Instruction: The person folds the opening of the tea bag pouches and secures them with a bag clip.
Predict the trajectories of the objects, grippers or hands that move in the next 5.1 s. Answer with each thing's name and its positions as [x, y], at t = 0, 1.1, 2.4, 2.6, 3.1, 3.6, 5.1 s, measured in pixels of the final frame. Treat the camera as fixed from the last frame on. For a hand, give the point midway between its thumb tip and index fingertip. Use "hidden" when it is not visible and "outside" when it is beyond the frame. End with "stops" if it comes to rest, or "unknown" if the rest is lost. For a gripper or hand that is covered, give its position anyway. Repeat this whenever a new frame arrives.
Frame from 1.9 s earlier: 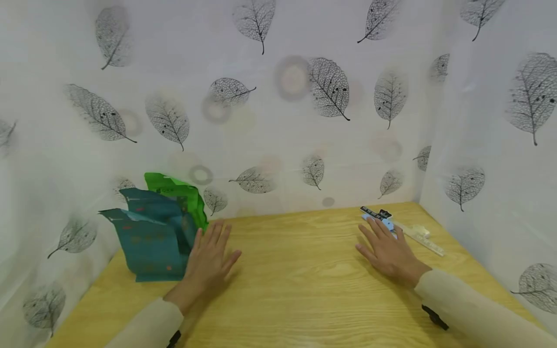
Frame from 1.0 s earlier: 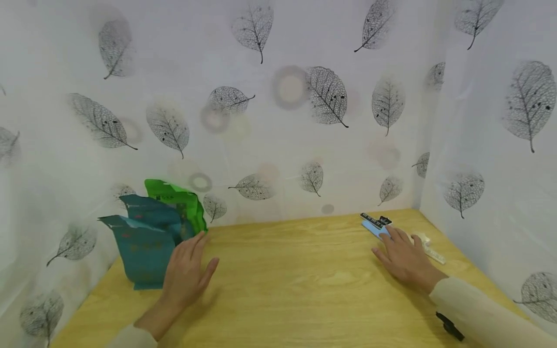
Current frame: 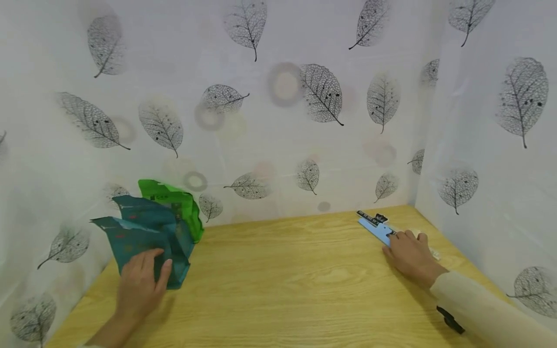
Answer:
teal tea pouch: [142, 249] [147, 254] [160, 254] [160, 253] [165, 253] [175, 254] [197, 255]
light blue bag clip: [378, 230] [378, 230] [377, 231] [377, 232] [376, 233] [376, 235] [368, 237]
left hand: [164, 256] [118, 255] [132, 254] [133, 253] [139, 252] [146, 251] [174, 248]

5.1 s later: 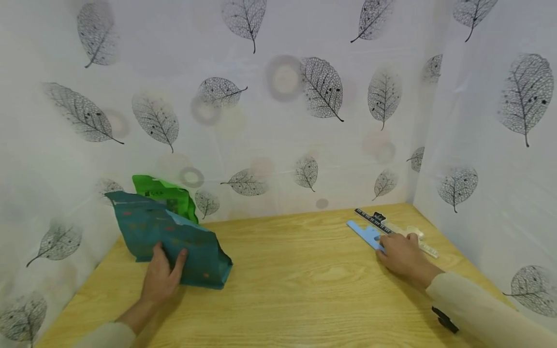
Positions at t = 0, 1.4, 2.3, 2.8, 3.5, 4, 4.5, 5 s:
teal tea pouch: [193, 253] [215, 248] [223, 247] [236, 246] [246, 244] [255, 244] [265, 243] [270, 244]
light blue bag clip: [368, 236] [362, 235] [351, 236] [345, 237] [339, 238] [333, 239] [331, 238] [325, 239]
left hand: [170, 246] [193, 242] [202, 240] [214, 239] [224, 238] [233, 237] [244, 238] [251, 238]
right hand: [378, 249] [370, 248] [360, 249] [355, 250] [349, 248] [343, 249] [340, 250] [334, 249]

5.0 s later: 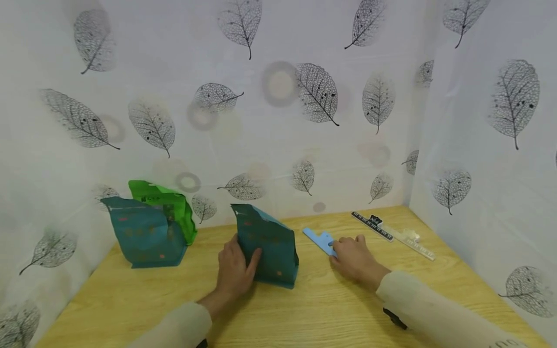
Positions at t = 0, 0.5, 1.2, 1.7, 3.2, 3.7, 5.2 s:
teal tea pouch: [267, 247] [269, 247] [270, 248] [269, 247] [271, 252] [270, 252] [271, 258]
left hand: [248, 242] [250, 244] [244, 226] [232, 196] [268, 221] [270, 222] [276, 226]
right hand: [332, 252] [330, 251] [321, 232] [308, 224] [287, 228] [284, 230] [286, 236]

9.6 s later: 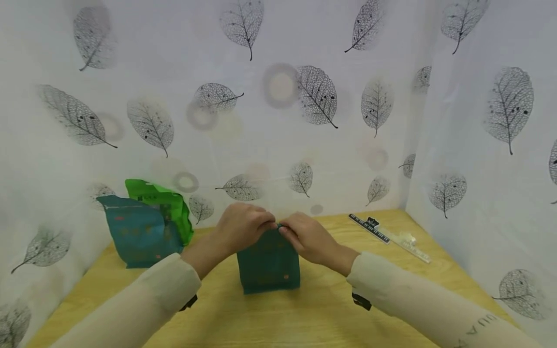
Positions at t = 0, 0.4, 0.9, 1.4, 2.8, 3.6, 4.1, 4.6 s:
right hand: [279, 232] [279, 233] [285, 240] [293, 243] [301, 227] [322, 232] [327, 239] [323, 242]

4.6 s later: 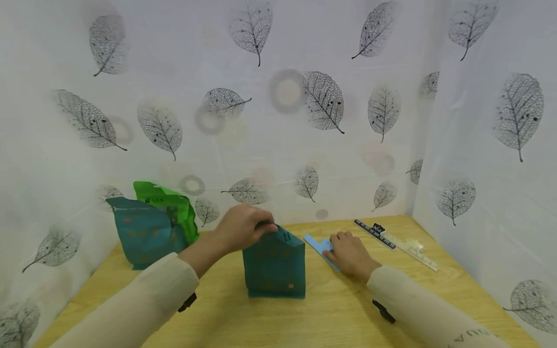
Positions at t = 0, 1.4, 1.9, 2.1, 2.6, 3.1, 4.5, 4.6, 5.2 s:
light blue bag clip: [323, 250] [319, 245] [320, 240] [320, 237] [316, 229] [313, 227] [302, 232] [301, 233] [297, 232]
right hand: [328, 247] [317, 242] [319, 240] [321, 237] [319, 227] [317, 223] [307, 228] [307, 228] [302, 226]

